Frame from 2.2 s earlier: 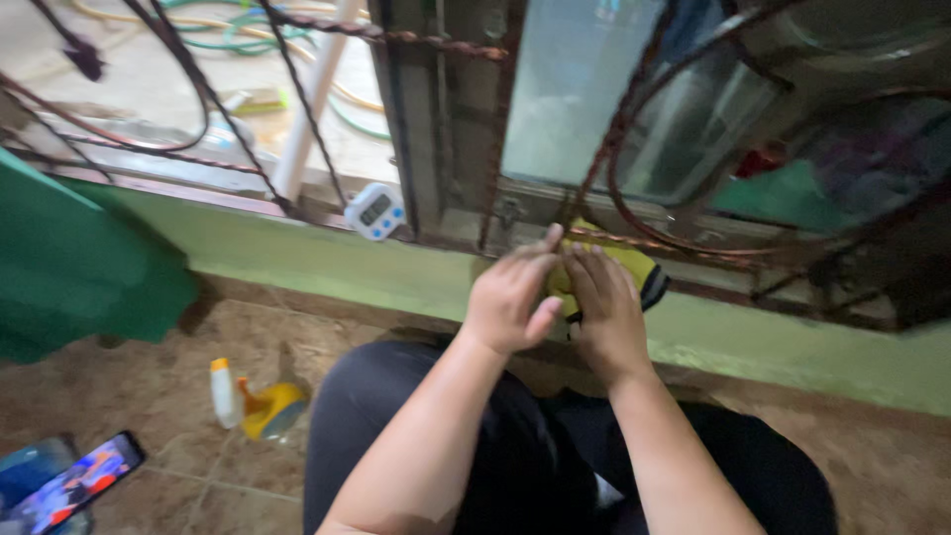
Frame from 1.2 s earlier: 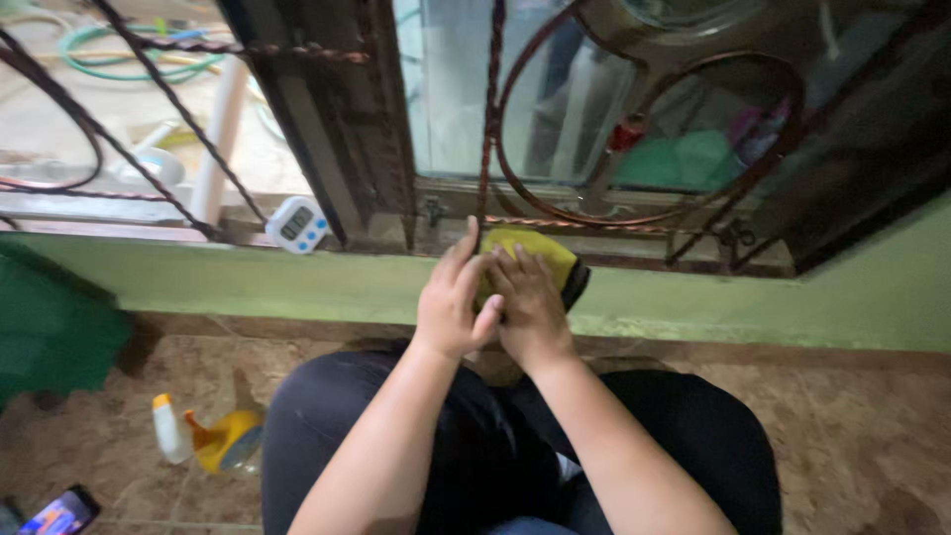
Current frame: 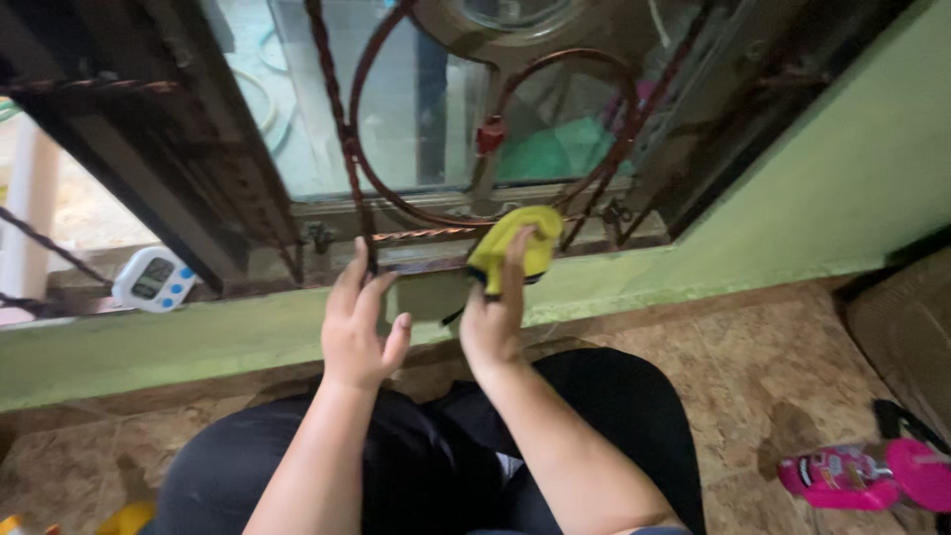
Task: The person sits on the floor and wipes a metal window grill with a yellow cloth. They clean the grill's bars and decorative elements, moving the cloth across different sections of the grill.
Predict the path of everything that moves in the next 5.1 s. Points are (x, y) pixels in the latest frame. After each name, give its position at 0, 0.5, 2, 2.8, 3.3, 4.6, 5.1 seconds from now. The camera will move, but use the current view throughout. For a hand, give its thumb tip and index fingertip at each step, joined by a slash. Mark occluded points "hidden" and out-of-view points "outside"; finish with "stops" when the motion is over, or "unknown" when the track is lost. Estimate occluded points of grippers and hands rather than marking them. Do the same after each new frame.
yellow cleaning cloth with black trim: (513, 250) (517, 257) (512, 226) (474, 216) (495, 219) (403, 235) (407, 247)
left hand: (408, 314)/(390, 274) (396, 316)/(379, 279) (404, 312)/(383, 273) (396, 303)/(378, 267) (382, 296)/(355, 247) (362, 315)/(358, 258) (381, 318)/(367, 266)
right hand: (479, 278)/(521, 228) (533, 266)/(552, 229) (467, 256)/(467, 201) (444, 238)/(439, 196) (458, 253)/(460, 204) (367, 290)/(371, 226) (377, 269)/(385, 216)

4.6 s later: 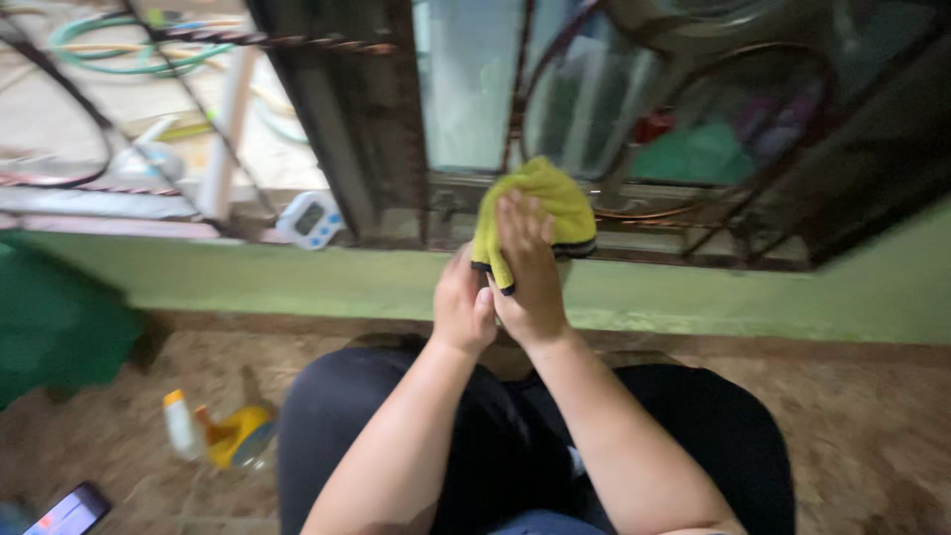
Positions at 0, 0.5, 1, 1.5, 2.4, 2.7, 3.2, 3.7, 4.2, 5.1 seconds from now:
yellow cleaning cloth with black trim: (535, 217) (535, 229) (540, 227) (566, 240) (554, 238) (530, 228) (530, 227) (577, 213) (831, 256) (668, 249)
left hand: (492, 286)/(490, 232) (504, 293)/(492, 242) (505, 296)/(490, 241) (513, 293)/(501, 241) (508, 291)/(497, 240) (504, 289)/(496, 236) (503, 291)/(495, 241) (502, 290)/(497, 239) (518, 282)/(501, 241) (600, 255)/(598, 196)
right hand: (488, 265)/(507, 203) (502, 246)/(521, 196) (521, 252)/(520, 207) (542, 267)/(543, 219) (530, 271)/(535, 217) (518, 230)/(520, 194) (527, 230)/(534, 194) (588, 197)/(590, 155) (877, 302)/(850, 253) (642, 279)/(671, 226)

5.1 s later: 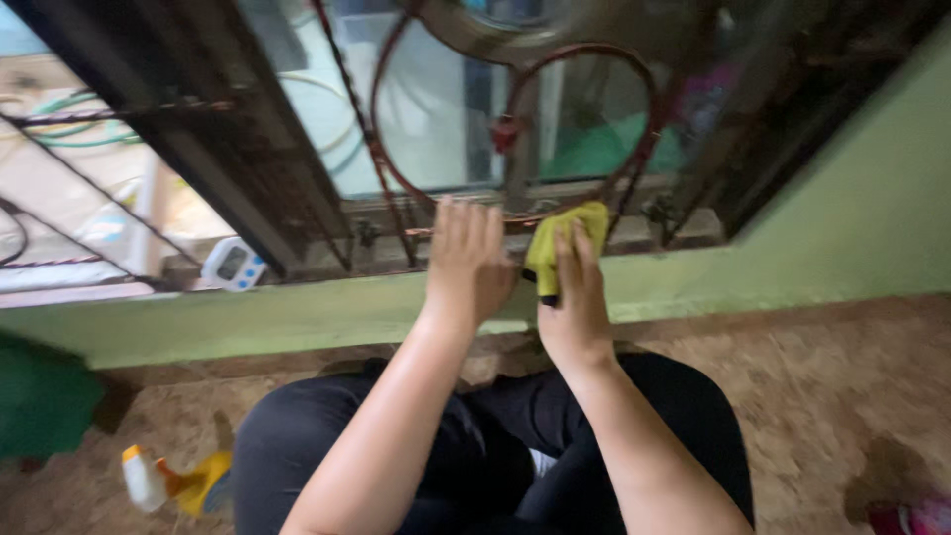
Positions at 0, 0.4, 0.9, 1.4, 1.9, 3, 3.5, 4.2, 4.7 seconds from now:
yellow cleaning cloth with black trim: (565, 244) (566, 243) (666, 245) (668, 168) (644, 158) (629, 194) (651, 140) (642, 171) (646, 165)
left hand: (508, 258)/(493, 205) (492, 267)/(482, 217) (500, 267)/(495, 213) (500, 270)/(493, 218) (501, 278)/(490, 224) (504, 271)/(494, 218) (502, 265)/(490, 213) (501, 258)/(490, 207) (502, 252)/(495, 203)
right hand: (551, 275)/(559, 222) (597, 281)/(586, 208) (708, 259)/(704, 238) (687, 177)/(670, 146) (637, 157)/(661, 120) (624, 194)/(640, 172) (644, 144)/(666, 113) (643, 163)/(656, 136) (641, 161)/(659, 144)

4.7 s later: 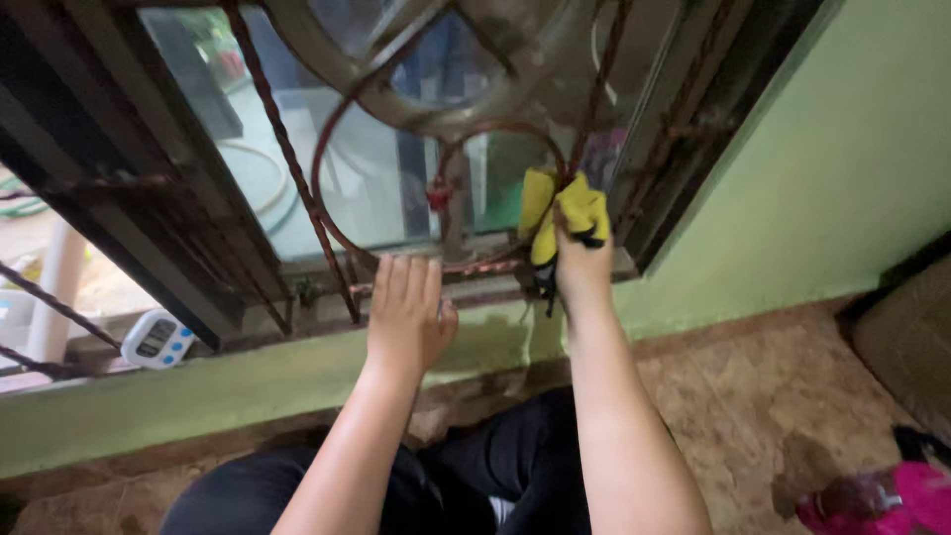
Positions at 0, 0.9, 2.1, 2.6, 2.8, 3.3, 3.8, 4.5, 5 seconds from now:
yellow cleaning cloth with black trim: (562, 215) (557, 174) (566, 180) (571, 131) (571, 168) (545, 200) (564, 213) (546, 240) (552, 252)
left hand: (444, 306)/(432, 262) (484, 260)/(461, 217) (474, 292)/(459, 267) (478, 293)/(462, 254) (477, 277)/(463, 250) (470, 332)/(453, 299) (485, 310)/(469, 276) (474, 327)/(459, 303) (482, 329)/(463, 296)
right hand: (557, 213)/(570, 197) (553, 164)/(564, 145) (561, 169)/(575, 151) (566, 123)/(577, 110) (568, 160)/(587, 146) (539, 199)/(551, 182) (557, 199)/(567, 177) (543, 238)/(555, 218) (547, 246)/(558, 226)

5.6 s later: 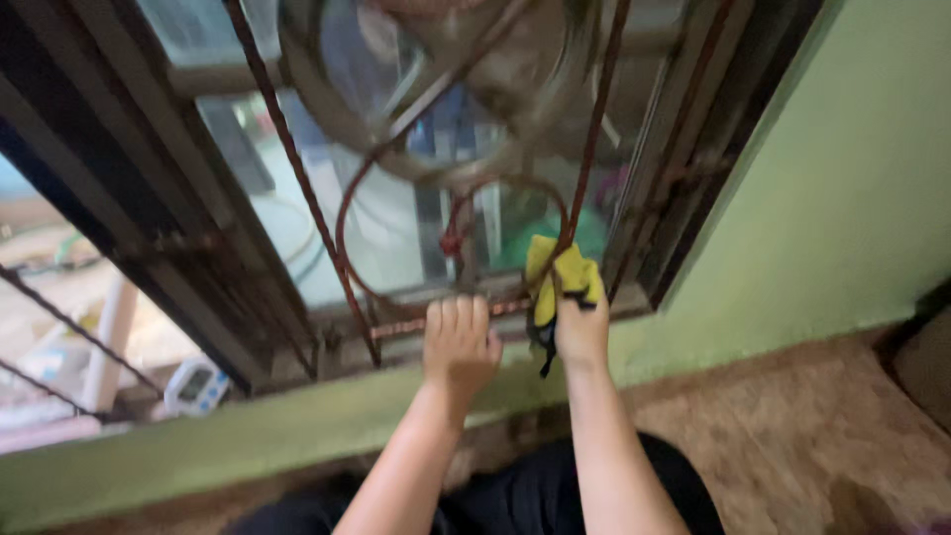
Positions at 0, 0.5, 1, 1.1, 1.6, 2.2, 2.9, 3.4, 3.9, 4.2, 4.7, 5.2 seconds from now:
yellow cleaning cloth with black trim: (562, 282) (560, 285) (560, 302) (556, 309) (599, 299) (441, 332) (496, 325) (449, 326) (397, 318) (477, 327) (515, 311) (463, 283)
left hand: (494, 330)/(479, 302) (494, 329)/(482, 308) (495, 387)/(479, 354) (492, 355)/(478, 327) (468, 397)/(474, 352) (356, 369)/(328, 343) (363, 382)/(337, 352) (383, 388)/(347, 335) (381, 391)/(353, 341) (383, 394)/(357, 346) (383, 395)/(363, 350) (384, 394)/(368, 351)
right hand: (558, 274)/(566, 251) (556, 282)/(561, 267) (549, 329)/(572, 282) (540, 348)/(558, 296) (576, 339)/(604, 282) (421, 370)/(410, 319) (479, 345)/(460, 312) (416, 352)/(415, 309) (375, 340)/(375, 285) (458, 354)/(442, 318) (531, 306)/(522, 283) (470, 295)/(466, 253)

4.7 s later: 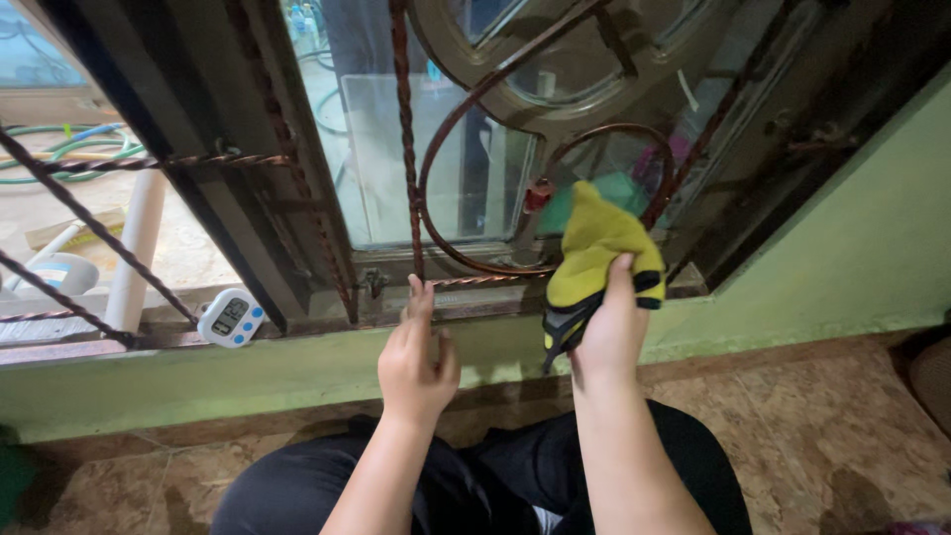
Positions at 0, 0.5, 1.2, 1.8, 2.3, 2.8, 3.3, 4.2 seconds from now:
yellow cleaning cloth with black trim: (602, 260) (556, 222) (556, 236) outside (548, 41) outside outside outside
left hand: (439, 333)/(427, 283) (444, 332)/(435, 284) (515, 292)/(503, 262) (438, 165)/(432, 99) (425, 170)/(427, 114) (467, 56)/outside outside outside
right hand: (625, 256)/(612, 231) (560, 236)/(569, 186) (562, 250)/(576, 192) (614, 36)/outside (510, 117)/(480, 9) outside outside outside

